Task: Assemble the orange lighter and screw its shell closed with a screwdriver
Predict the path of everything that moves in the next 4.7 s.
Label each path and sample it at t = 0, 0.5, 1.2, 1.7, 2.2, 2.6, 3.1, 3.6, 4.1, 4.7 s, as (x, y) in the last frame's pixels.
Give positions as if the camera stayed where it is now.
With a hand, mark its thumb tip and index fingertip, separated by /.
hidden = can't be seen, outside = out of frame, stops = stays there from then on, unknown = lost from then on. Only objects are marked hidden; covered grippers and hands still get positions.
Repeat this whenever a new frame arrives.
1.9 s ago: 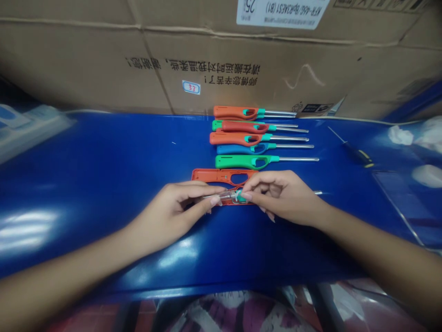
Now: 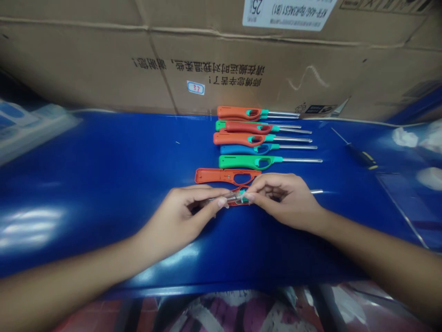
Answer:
left hand: (229, 202)/(237, 197) (226, 199)/(232, 193) (228, 202)/(234, 197) (228, 201)/(235, 195) (228, 200)/(235, 195) (229, 200)/(238, 194) (222, 205)/(235, 195) (218, 203)/(229, 198) (217, 205)/(227, 199) (216, 206)/(227, 201)
right hand: (245, 196)/(247, 198) (246, 191)/(246, 195) (248, 194)/(247, 198) (247, 193)/(247, 198) (246, 192)/(245, 196) (246, 193)/(244, 197) (248, 196)/(243, 197) (252, 197)/(243, 199) (247, 208)/(232, 198) (248, 206)/(232, 198)

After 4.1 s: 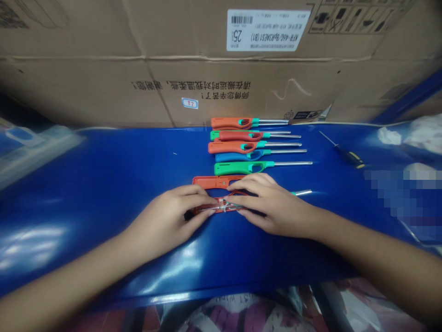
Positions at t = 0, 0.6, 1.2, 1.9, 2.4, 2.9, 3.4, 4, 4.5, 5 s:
left hand: (213, 211)/(223, 205) (211, 212)/(222, 207) (210, 212)/(217, 211) (208, 210)/(214, 209) (210, 211)/(214, 209) (209, 212)/(216, 215) (211, 215)/(218, 208) (216, 216)/(223, 212) (215, 215)/(221, 211) (210, 214)/(219, 211)
right hand: (242, 212)/(227, 204) (242, 211)/(227, 203) (242, 226)/(223, 208) (241, 215)/(224, 206) (241, 218)/(224, 207) (245, 222)/(224, 212) (250, 207)/(244, 205) (245, 209)/(244, 209) (248, 206)/(244, 212) (261, 205)/(258, 208)

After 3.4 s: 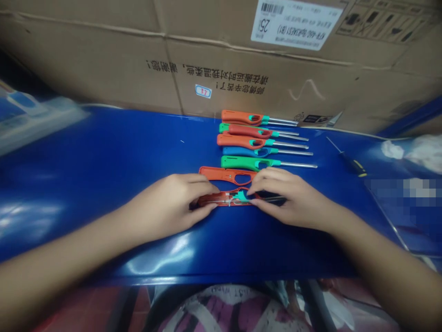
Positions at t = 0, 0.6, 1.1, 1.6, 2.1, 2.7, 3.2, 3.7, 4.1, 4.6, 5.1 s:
orange shell cover half: (229, 175) (229, 175) (229, 175) (229, 175) (229, 175) (229, 175) (229, 175) (236, 175) (241, 179) (237, 197) (236, 197)
left hand: (217, 204)/(223, 199) (222, 205)/(228, 203) (220, 205)/(225, 202) (216, 203)/(224, 202) (216, 201)/(225, 198) (217, 201)/(225, 199) (216, 201)/(225, 198) (222, 200)/(227, 193) (215, 192)/(232, 174) (220, 206)/(231, 196) (218, 204)/(228, 195)
right hand: (255, 200)/(250, 198) (250, 202)/(248, 203) (253, 200)/(248, 205) (265, 200)/(262, 203) (259, 202)/(262, 198) (266, 200)/(266, 205) (261, 200)/(263, 201) (258, 185)/(257, 185) (262, 181)/(264, 181) (253, 211)/(242, 195) (250, 209)/(238, 193)

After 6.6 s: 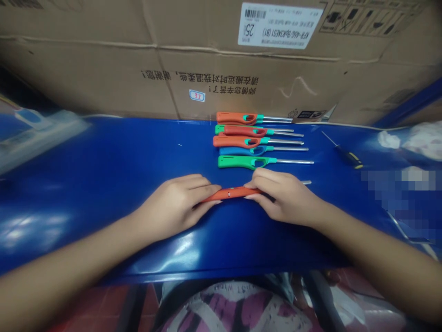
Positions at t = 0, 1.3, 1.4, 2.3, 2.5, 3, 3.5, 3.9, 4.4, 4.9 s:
orange lighter body with metal nozzle: (236, 195) (235, 208) (235, 206) (233, 183) (229, 173) (231, 185) (231, 192) (230, 189) (230, 181) (231, 187)
orange shell cover half: (232, 191) (230, 205) (230, 203) (229, 180) (225, 171) (227, 184) (225, 193) (225, 189) hidden hidden
left hand: (218, 204)/(226, 193) (227, 218)/(230, 206) (225, 215)/(229, 203) (214, 192)/(225, 180) (209, 183)/(217, 171) (217, 197)/(224, 190) (223, 204)/(217, 208) (218, 200)/(225, 194) (219, 184)/(211, 188) (222, 195)/(216, 197)
right hand: (249, 196)/(247, 194) (246, 212)/(234, 201) (244, 210)/(235, 200) (255, 187)/(249, 168) (273, 173)/(268, 161) (258, 184)/(253, 181) (260, 189)/(253, 189) (254, 187)/(250, 186) (253, 179)/(252, 173) (254, 186)/(253, 186)

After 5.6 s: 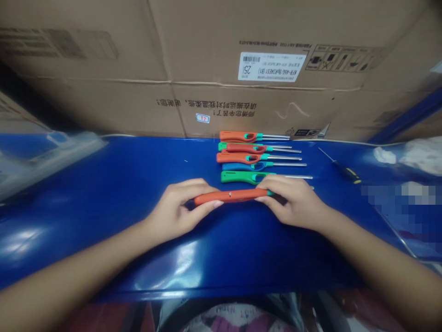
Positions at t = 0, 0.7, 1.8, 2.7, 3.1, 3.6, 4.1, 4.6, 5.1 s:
orange lighter body with metal nozzle: (238, 196) (248, 198) (248, 205) (248, 204) (238, 207) (237, 207) (252, 212) stops
black and yellow screwdriver: (345, 171) (345, 171) (345, 171) (263, 172) (215, 173) (196, 160) (266, 167) (266, 174) (264, 176)
small silver screw: hidden hidden hidden hidden hidden (180, 166) (228, 191) (225, 204) (223, 208)
left hand: (220, 204)/(224, 198) (223, 209)/(228, 193) (226, 216)/(230, 197) (222, 211)/(225, 198) (219, 217)/(228, 201) (218, 219)/(229, 202) (225, 224)/(238, 207) (228, 212)/(230, 203) (227, 211)/(228, 212)
right hand: (260, 198)/(257, 195) (257, 202)/(265, 201) (250, 201)/(247, 200) unknown

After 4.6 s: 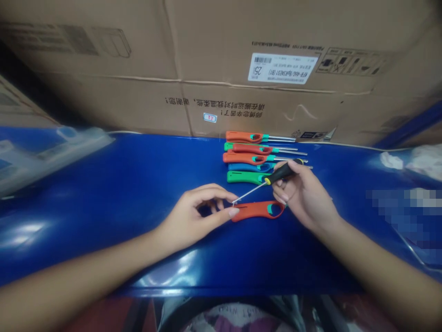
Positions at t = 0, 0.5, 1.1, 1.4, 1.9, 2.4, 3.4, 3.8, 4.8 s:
black and yellow screwdriver: (278, 175) (276, 176) (281, 196) (272, 200) (263, 191) (282, 174) (275, 182) (271, 186) (275, 180)
small silver screw: (233, 204) (232, 208) (238, 224) (238, 230) (238, 225) (239, 217) (238, 212) (237, 212) hidden
left hand: (237, 211)/(239, 203) (236, 211)/(237, 211) (239, 230)/(242, 230) (242, 237)/(242, 237) (242, 232)/(238, 233) (241, 230)/(242, 219) (236, 224)/(244, 203) (235, 223)/(244, 205) (255, 226)/(257, 207)
right hand: (286, 160)/(278, 169) (286, 160)/(277, 168) (286, 185)/(279, 183) (264, 204)/(258, 185) (254, 209)/(257, 167) (272, 184)/(294, 139) (261, 193)/(283, 149) (258, 199)/(278, 156) (259, 188)/(262, 152)

